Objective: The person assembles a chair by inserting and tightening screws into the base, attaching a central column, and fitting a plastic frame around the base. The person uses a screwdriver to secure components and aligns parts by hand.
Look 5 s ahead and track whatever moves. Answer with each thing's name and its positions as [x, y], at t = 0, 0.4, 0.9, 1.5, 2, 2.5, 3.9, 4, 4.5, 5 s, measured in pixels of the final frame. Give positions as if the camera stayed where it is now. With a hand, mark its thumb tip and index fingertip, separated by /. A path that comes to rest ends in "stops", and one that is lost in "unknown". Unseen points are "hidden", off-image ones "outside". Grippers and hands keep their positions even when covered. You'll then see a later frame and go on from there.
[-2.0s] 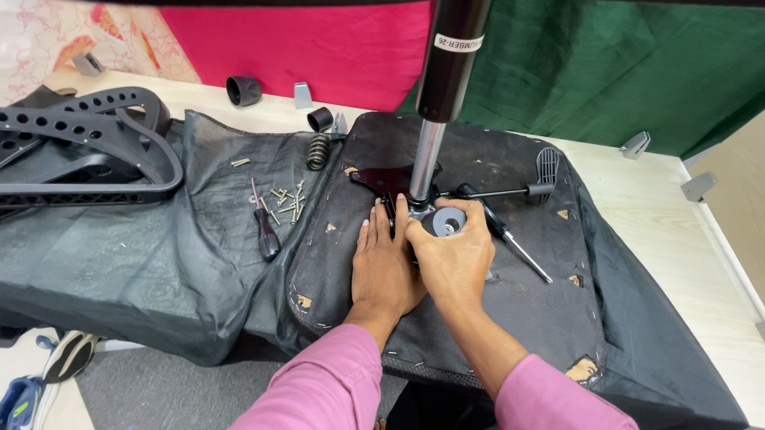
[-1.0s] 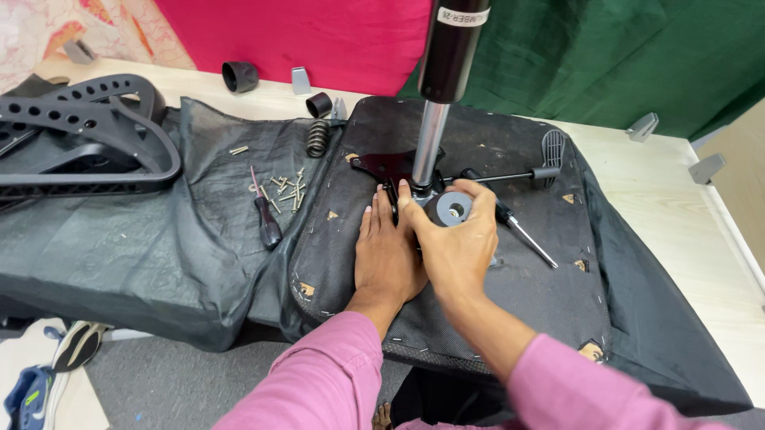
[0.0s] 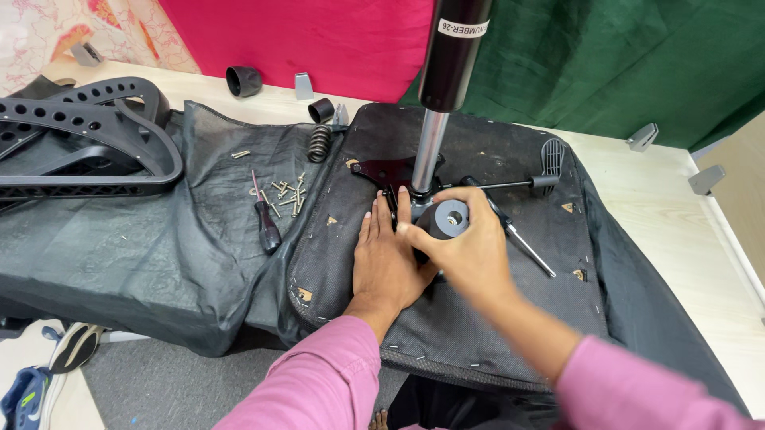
left hand: [438, 260]/[397, 189] [421, 248]/[396, 186] [448, 258]/[398, 185] [430, 250]/[397, 186] [448, 262]/[399, 186] [418, 250]/[395, 188] [442, 258]/[395, 190] [443, 261]/[394, 190] [445, 259]/[394, 188] [453, 257]/[392, 185]
right hand: [404, 228]/[440, 198] [415, 210]/[441, 204] [432, 258]/[415, 229] [417, 216]/[447, 203] [445, 272]/[418, 232] [405, 204]/[454, 204] [410, 239]/[421, 200] [424, 258]/[412, 216] [415, 262]/[423, 202] [487, 188]/[484, 187]

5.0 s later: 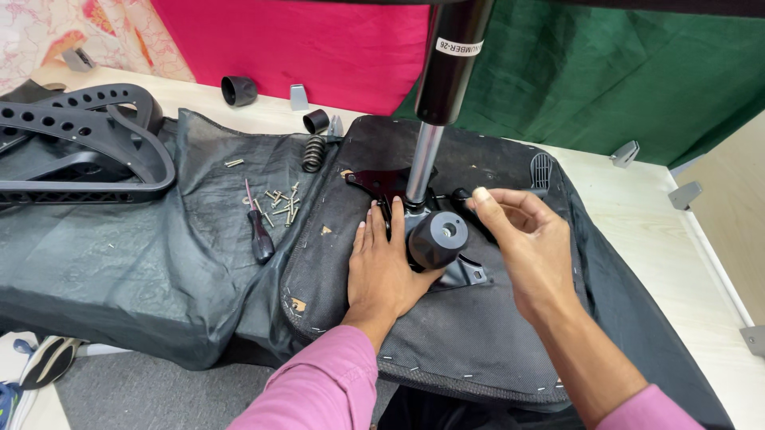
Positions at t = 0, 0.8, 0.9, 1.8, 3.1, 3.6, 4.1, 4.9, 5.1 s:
black plastic tension knob: [439, 238] [441, 236] [441, 240] [451, 241] [448, 243] [452, 228] [447, 245] [456, 248] [447, 247]
left hand: [447, 267]/[389, 195] [519, 163]/[481, 241] [504, 156]/[470, 236] [479, 200]/[464, 232] [488, 247]/[443, 212] [484, 241]/[479, 213] [464, 270]/[444, 206] [473, 268]/[468, 208] [472, 275]/[443, 219]
right hand: [483, 200]/[479, 199] [479, 294]/[489, 291] [479, 295]/[489, 293] [481, 297]/[491, 295] stops

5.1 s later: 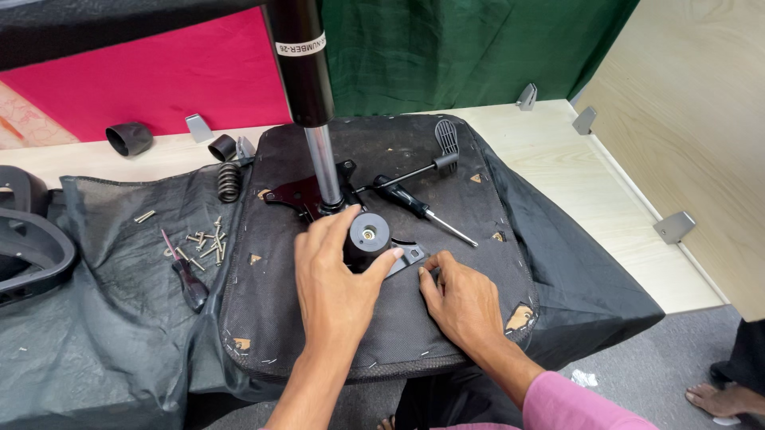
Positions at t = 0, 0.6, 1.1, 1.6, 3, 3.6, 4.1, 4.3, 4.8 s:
black plastic tension knob: [367, 238] [376, 239] [365, 239] [370, 243] [387, 223] [380, 234] [373, 228] [349, 222] [320, 273]
left hand: [398, 257]/[355, 211] [405, 242]/[387, 202] [392, 260]/[343, 212] [407, 258]/[365, 207] [420, 206]/[391, 168] [402, 239]/[382, 197] [401, 241]/[372, 190] [379, 223]/[340, 181] [267, 261]/[327, 272]

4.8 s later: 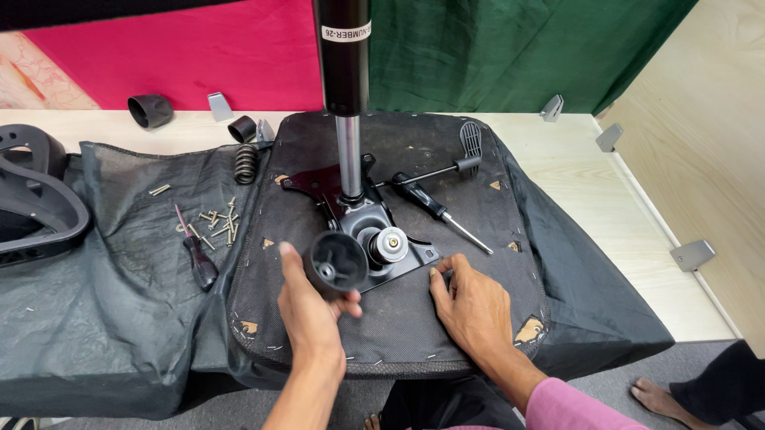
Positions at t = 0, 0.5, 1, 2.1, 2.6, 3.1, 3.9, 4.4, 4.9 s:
black plastic tension knob: [336, 263] [408, 287] [453, 278] [455, 246] stops
round silver spring cap: [392, 244] [392, 244] [392, 244] [386, 244] [437, 255] [423, 266] [423, 216] [440, 206] [490, 203]
coil spring with black sleeve: [377, 247] [377, 247] [377, 247] [375, 245] [385, 247] [390, 245] [407, 229] [426, 229] [477, 222]
left hand: [282, 247]/[339, 264] [363, 259]/[402, 292] [393, 269]/[408, 287] [391, 266]/[367, 228] [402, 261]/[369, 229] [404, 260]/[373, 227] [427, 243]/[396, 211] [458, 237]/[411, 213] [505, 234]/[465, 221]
right hand: [431, 273]/[443, 272] [423, 293]/[436, 266] [429, 287]/[466, 259] [377, 261]/[400, 226] [420, 266]/[450, 244] [409, 280]/[432, 257] [407, 242]/[435, 201] [508, 238]/[530, 224] [565, 197]/[535, 192]

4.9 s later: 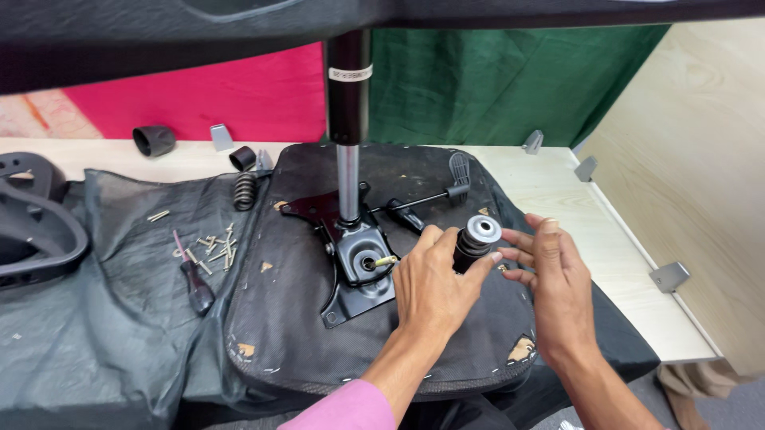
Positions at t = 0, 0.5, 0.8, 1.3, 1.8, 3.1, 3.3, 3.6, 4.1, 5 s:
black plastic tension knob: [456, 268] [460, 268] [462, 268] [466, 265] [472, 302] [190, 298] [196, 273] [201, 250] [199, 220] [192, 214]
round silver spring cap: [483, 228] [476, 243] [476, 246] [478, 242] [480, 267] [206, 264] [205, 246] [207, 228] [200, 202] [184, 190]
coil spring with black sleeve: [471, 246] [464, 256] [467, 260] [471, 256] [474, 286] [198, 282] [198, 262] [200, 241] [196, 212] [188, 203]
left hand: [498, 258]/[459, 245] [488, 268]/[447, 249] [478, 292]/[423, 227] [452, 290]/[425, 231] [466, 326]/[425, 273] [198, 329]/[175, 284] [193, 308]/[182, 249] [195, 270]/[190, 230] [193, 240]/[188, 202] [232, 230]/[189, 174]
right hand: [552, 223]/[525, 218] [503, 238]/[507, 229] [455, 270]/[489, 230] [450, 282]/[497, 216] [457, 319]/[489, 235] [187, 310]/[238, 230] [191, 292]/[244, 218] [192, 269]/[248, 204] [191, 236]/[237, 189] [328, 235]/[351, 241]

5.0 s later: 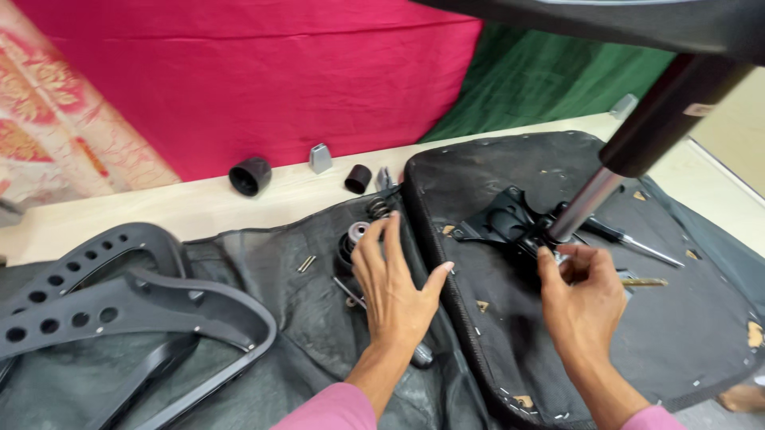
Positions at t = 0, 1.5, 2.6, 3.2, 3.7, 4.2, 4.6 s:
large black-handled screwdriver: [622, 238] [602, 225] [608, 299] [424, 318] [377, 324] [433, 289] [637, 276]
black plastic loop armrest: [108, 358] [108, 358] [108, 358] [108, 358] [53, 397] [152, 320] [430, 306]
left hand: [448, 268]/[393, 213] [575, 290]/[546, 261] [524, 257]/[502, 246] [236, 327]/[256, 363] [237, 326]/[236, 344] [289, 330]/[292, 317] [492, 343]/[473, 345]
right hand: [545, 253]/[567, 255] [613, 235]/[613, 229] [584, 315]/[606, 347] [424, 340]/[427, 331] [375, 343]/[385, 339] [408, 299]/[419, 315] [579, 280]/[588, 298]

